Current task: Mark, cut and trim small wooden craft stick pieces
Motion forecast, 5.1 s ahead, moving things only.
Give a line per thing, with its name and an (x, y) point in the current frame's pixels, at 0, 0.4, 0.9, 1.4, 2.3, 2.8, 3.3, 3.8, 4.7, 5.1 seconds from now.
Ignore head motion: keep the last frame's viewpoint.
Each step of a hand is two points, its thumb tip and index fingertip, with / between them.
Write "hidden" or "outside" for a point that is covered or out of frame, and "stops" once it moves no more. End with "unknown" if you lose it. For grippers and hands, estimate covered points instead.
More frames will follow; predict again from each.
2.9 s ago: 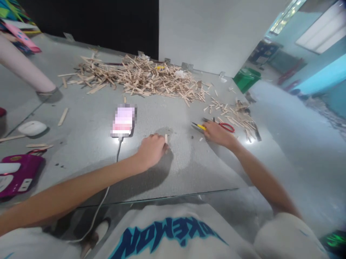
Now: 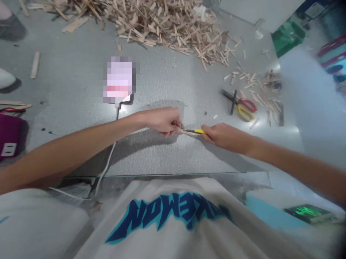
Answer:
yellow utility knife: (202, 132) (200, 133) (203, 130) (203, 133) (223, 127) (214, 131) (214, 131) (213, 133) (213, 129) (213, 132)
small wooden craft stick: (187, 132) (185, 134) (187, 131) (190, 134) (197, 87) (201, 89) (197, 89) (196, 90) (193, 101) (190, 126)
left hand: (181, 133)/(172, 136) (181, 133)/(171, 138) (183, 131)/(174, 136) (187, 131)/(178, 137) (206, 110)/(202, 98) (204, 117)/(203, 100) (200, 118)/(202, 96) (202, 119)/(200, 95) (188, 119)/(194, 101) (181, 126)/(174, 132)
right hand: (201, 134)/(205, 135) (200, 135)/(204, 135) (203, 133)/(209, 132) (216, 135)/(212, 142) (216, 137)/(216, 140) (209, 140)/(211, 147) (209, 140)/(209, 147) (209, 140)/(209, 150) (207, 135)/(212, 146) (209, 141)/(212, 143)

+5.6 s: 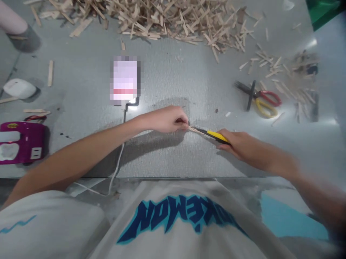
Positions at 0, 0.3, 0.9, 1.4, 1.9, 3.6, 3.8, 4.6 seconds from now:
yellow utility knife: (215, 136) (214, 136) (213, 137) (211, 137) (218, 140) (241, 91) stops
small wooden craft stick: (197, 132) (197, 132) (196, 133) (195, 134) (196, 132) (213, 82) (245, 17) (268, 51)
red and yellow handled scissors: (259, 98) (259, 98) (259, 98) (259, 98) (259, 98) (294, 67) (312, 50) (240, 112)
left hand: (187, 128)/(181, 135) (186, 128)/(182, 135) (186, 126)/(181, 134) (186, 127)/(180, 134) (187, 129)/(183, 136) (205, 94)/(196, 107) (225, 33)/(218, 64) (242, 59)/(211, 94)
right hand: (215, 145)/(219, 145) (217, 144)/(218, 145) (216, 144)/(218, 145) (215, 143)/(217, 143) (225, 150)/(232, 154) (285, 78)/(297, 71) (302, 37)/(269, 67) (232, 132)/(206, 121)

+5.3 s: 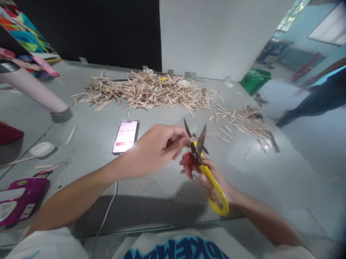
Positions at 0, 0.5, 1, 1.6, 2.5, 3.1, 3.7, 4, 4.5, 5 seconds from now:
small wooden craft stick: (203, 137) (206, 142) (204, 144) (204, 144) (205, 144) (206, 145) (205, 145) (205, 145) (205, 144) (204, 128)
left hand: (189, 140)/(181, 156) (193, 146)/(184, 163) (193, 147)/(187, 164) (192, 148)/(189, 164) (194, 148)/(192, 164) (193, 149)/(192, 163) (192, 149)/(190, 163) (191, 149)/(189, 163) (192, 150)/(191, 164) (199, 136)/(191, 148)
right hand: (197, 179)/(182, 168) (195, 178)/(183, 170) (197, 178)/(184, 170) (199, 178)/(184, 169) (197, 181)/(183, 169) (192, 176)/(186, 176) (191, 176)/(186, 176) (191, 177)/(187, 177) (190, 176)/(189, 179) (201, 177)/(186, 167)

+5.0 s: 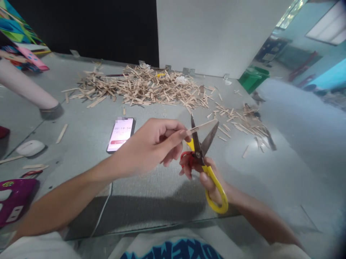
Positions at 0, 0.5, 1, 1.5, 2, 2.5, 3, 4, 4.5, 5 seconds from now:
small wooden craft stick: (202, 126) (199, 126) (198, 125) (201, 141) (200, 145) (199, 146) (197, 144) (194, 137) (197, 133) (200, 147)
red and yellow handled scissors: (202, 161) (200, 157) (199, 159) (197, 165) (197, 165) (197, 167) (196, 167) (197, 162) (207, 144) (215, 145)
left hand: (197, 134)/(189, 146) (187, 130)/(187, 144) (192, 128)/(187, 143) (191, 148)/(186, 164) (187, 154)/(188, 166) (184, 159)/(190, 167) (182, 158)/(186, 167) (190, 143)/(188, 153) (187, 140)/(187, 151) (194, 152)/(190, 162)
right hand: (198, 176)/(184, 166) (194, 167)/(185, 161) (193, 174)/(182, 164) (193, 184)/(180, 173) (192, 186)/(185, 175) (188, 181)/(185, 180) (187, 178)/(186, 179) (188, 175)/(181, 171) (195, 148)/(192, 150) (198, 147)/(199, 156)

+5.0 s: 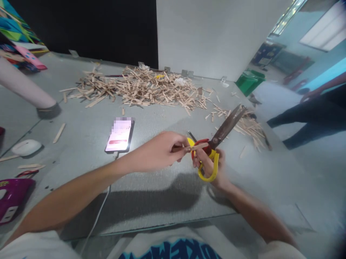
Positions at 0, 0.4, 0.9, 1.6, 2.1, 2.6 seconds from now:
left hand: (193, 151)/(189, 161) (190, 152)/(191, 150) (190, 146)/(189, 153) (193, 143)/(192, 149) (191, 144)/(194, 149) (195, 148)/(192, 151)

